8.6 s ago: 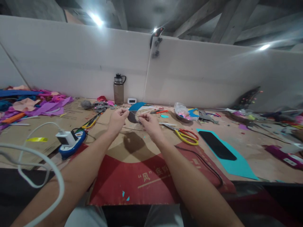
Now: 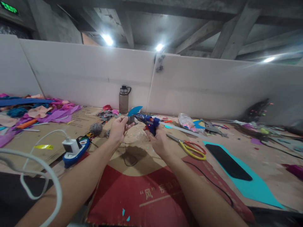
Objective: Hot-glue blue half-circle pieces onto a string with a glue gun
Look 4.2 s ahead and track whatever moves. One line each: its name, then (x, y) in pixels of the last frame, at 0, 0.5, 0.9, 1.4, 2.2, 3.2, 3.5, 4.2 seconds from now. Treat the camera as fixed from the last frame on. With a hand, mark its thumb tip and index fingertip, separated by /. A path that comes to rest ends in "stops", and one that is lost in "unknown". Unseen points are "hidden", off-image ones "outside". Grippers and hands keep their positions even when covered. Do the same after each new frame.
blue crescent piece partly wrapped in grey yarn: (133, 113) (134, 114) (133, 114) (133, 114) (133, 113) (139, 118) (140, 119) (142, 119)
dark blue hot glue gun: (149, 121) (147, 123) (149, 122) (150, 122) (153, 121) (159, 136) hidden hidden
left hand: (129, 117)/(128, 119) (131, 117)/(129, 119) (130, 116)/(129, 118) (130, 116)/(128, 118) (130, 116)/(129, 119) (135, 122)/(135, 120) (136, 120)/(135, 121) (138, 121)/(136, 122)
right hand: (147, 130)/(145, 126) (145, 131)/(144, 128) (147, 130)/(147, 126) (148, 129)/(148, 125) (149, 128)/(150, 129) (135, 124)/(139, 123) (144, 122)/(143, 123) (147, 120)/(146, 122)

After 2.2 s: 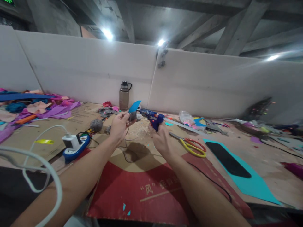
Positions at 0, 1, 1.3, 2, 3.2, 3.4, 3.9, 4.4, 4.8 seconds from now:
blue crescent piece partly wrapped in grey yarn: (134, 110) (140, 115) (141, 115) (143, 116) (144, 116) (141, 119) stops
dark blue hot glue gun: (154, 118) (160, 133) hidden hidden hidden hidden hidden hidden hidden
left hand: (130, 113)/(129, 115) (136, 118)/(136, 117) (137, 116)/(136, 117) (139, 118)/(137, 119) (144, 125)/(141, 120) (141, 123)/(141, 121) stops
right hand: (150, 125)/(150, 126) (136, 121)/(140, 120) (145, 119)/(144, 119) (148, 117)/(147, 119) (146, 119)/(144, 121) (143, 121)/(141, 122) (146, 120)/(145, 121) stops

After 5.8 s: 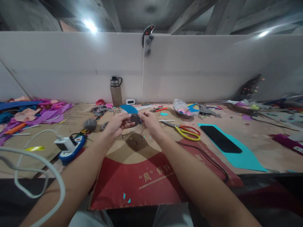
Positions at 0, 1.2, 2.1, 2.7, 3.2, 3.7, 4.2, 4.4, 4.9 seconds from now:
blue crescent piece partly wrapped in grey yarn: (132, 112) (118, 106) (119, 106) stops
dark blue hot glue gun: hidden (145, 123) (147, 104) (141, 110) (140, 111) (140, 110) (143, 110) stops
left hand: (131, 116)/(129, 116) (117, 109)/(117, 109) (122, 109)/(120, 112) (125, 111)/(122, 116) (125, 111)/(123, 115) (125, 111)/(124, 115) (124, 110)/(124, 112) stops
right hand: (138, 112)/(139, 117) (146, 122)/(150, 123) (144, 115)/(145, 109) (140, 120)/(139, 115) (140, 120)/(139, 114) (140, 120)/(139, 114) (142, 119)/(142, 110) stops

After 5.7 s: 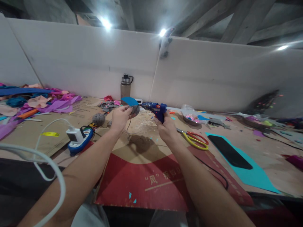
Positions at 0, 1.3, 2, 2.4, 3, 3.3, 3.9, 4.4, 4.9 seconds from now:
blue crescent piece partly wrapped in grey yarn: (132, 104) (141, 109) (143, 110) (143, 110) (146, 111) (145, 111) (144, 113) (151, 111) (150, 113)
dark blue hot glue gun: (158, 109) (162, 125) stops
left hand: (134, 107)/(133, 109) (141, 112)/(141, 112) (143, 113)/(141, 113) (143, 113)/(141, 113) (146, 114)/(142, 115) (144, 113)/(143, 114) (144, 115)/(142, 115) (151, 119)/(151, 116) (146, 116)/(147, 115)
right hand: (155, 118)/(156, 110) (147, 113)/(147, 114) (151, 112)/(151, 114) (152, 112)/(151, 114) (151, 112)/(154, 116) (152, 114)/(154, 117) (149, 115)/(151, 118) stops

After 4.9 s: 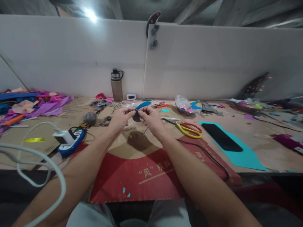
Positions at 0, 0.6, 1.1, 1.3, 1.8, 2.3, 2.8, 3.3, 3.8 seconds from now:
blue crescent piece partly wrapped in grey yarn: (140, 108) (134, 105) (112, 96) (104, 92) (106, 92) (108, 89) (116, 93) (121, 100) (123, 102)
dark blue hot glue gun: (147, 119) (147, 119) (147, 119) (147, 119) (147, 119) (147, 119) (148, 122) (149, 121) (165, 101)
left hand: (137, 112)/(138, 110) (129, 106)/(128, 107) (109, 100)/(107, 101) (101, 98)/(99, 98) (102, 97)/(101, 98) (106, 96)/(106, 95) (112, 98)/(112, 99) (117, 103)/(116, 103) (118, 105)/(118, 105)
right hand: (139, 111)/(140, 113) (137, 113)/(136, 115) (135, 122)/(132, 126) (144, 122)/(138, 125) (151, 145)/(152, 156) (147, 124)/(147, 127) (155, 116)/(155, 118) (154, 122)/(154, 120) (161, 110)/(162, 107)

